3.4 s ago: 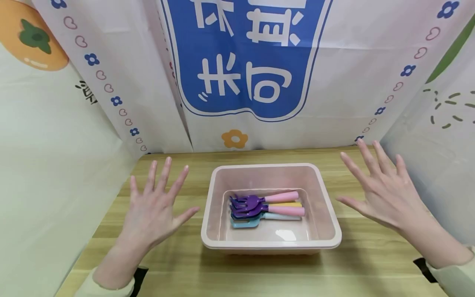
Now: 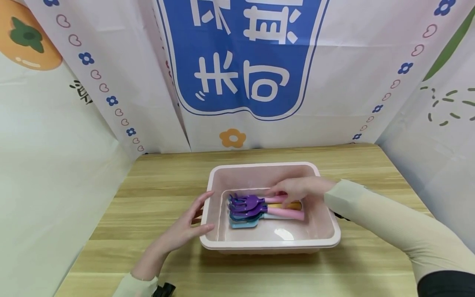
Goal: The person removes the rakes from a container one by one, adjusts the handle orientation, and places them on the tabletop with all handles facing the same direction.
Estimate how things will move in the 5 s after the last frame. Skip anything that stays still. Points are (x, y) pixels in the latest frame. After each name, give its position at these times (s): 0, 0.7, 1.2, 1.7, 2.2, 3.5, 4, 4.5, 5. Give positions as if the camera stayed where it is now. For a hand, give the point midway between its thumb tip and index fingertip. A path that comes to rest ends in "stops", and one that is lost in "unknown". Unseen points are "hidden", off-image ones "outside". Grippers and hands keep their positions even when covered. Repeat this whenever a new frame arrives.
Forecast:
purple rake with pink handle: (263, 200) (265, 201) (266, 197) (267, 179) (294, 153) (333, 159) (327, 166) stops
right hand: (266, 202) (267, 199) (269, 195) (273, 181) (299, 164) (331, 169) (322, 172) stops

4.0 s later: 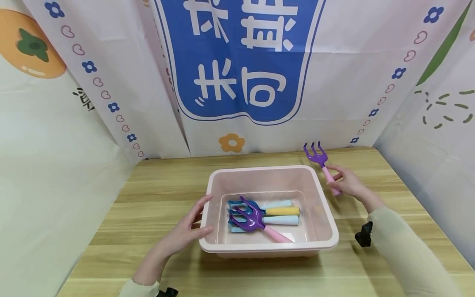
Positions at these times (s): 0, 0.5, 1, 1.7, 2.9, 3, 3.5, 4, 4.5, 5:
right hand: (320, 175) (320, 177) (319, 177) (322, 168) (280, 173) (275, 176) (261, 198) (265, 210) (266, 215) (268, 215)

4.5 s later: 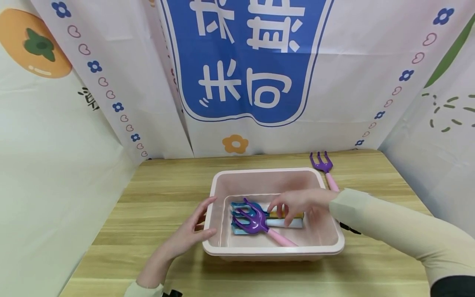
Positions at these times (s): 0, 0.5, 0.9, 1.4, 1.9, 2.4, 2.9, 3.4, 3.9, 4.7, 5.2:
blue rake with yellow handle: (269, 214) (269, 214) (269, 216) (270, 213) (270, 196) (269, 185) (282, 169) (309, 159) (338, 161) (354, 173) (353, 176)
right hand: (270, 217) (271, 218) (272, 218) (274, 214) (274, 198) (273, 188) (288, 174) (314, 167) (341, 170) (354, 182) (351, 184)

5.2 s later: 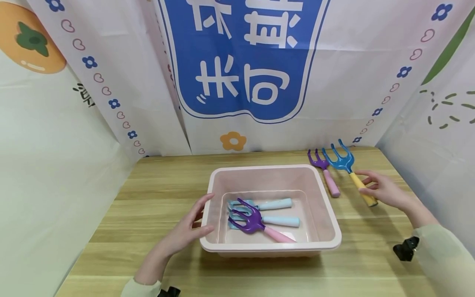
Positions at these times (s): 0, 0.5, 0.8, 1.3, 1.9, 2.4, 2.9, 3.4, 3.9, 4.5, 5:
right hand: (349, 181) (348, 176) (348, 177) (347, 175) (347, 174) (348, 170) (336, 161) (310, 166) (280, 179) (264, 195) (266, 203)

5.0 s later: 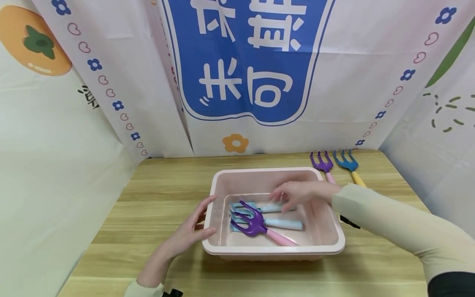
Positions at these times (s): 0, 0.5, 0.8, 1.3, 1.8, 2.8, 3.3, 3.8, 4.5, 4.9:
light blue rake: (263, 209) (263, 209) (263, 209) (264, 213) (264, 211) (262, 196) (264, 184) (276, 175) (326, 160) (355, 161)
right hand: (269, 206) (268, 214) (269, 213) (270, 214) (272, 212) (269, 199) (274, 189) (287, 183) (335, 175) (361, 178)

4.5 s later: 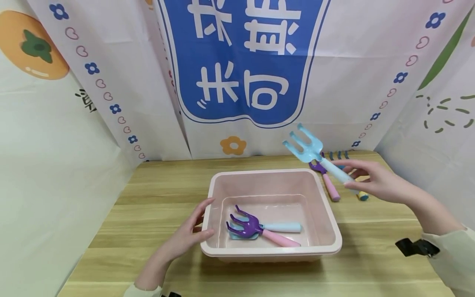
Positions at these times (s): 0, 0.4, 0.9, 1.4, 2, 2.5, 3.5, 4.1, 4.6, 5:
light blue rake: (322, 161) (351, 162) (362, 163) (369, 163) (376, 166) (374, 170) (371, 171) stops
right hand: (331, 176) (356, 178) (366, 178) (371, 177) (376, 178) (375, 180) (373, 179) (359, 169) (331, 168) (303, 173)

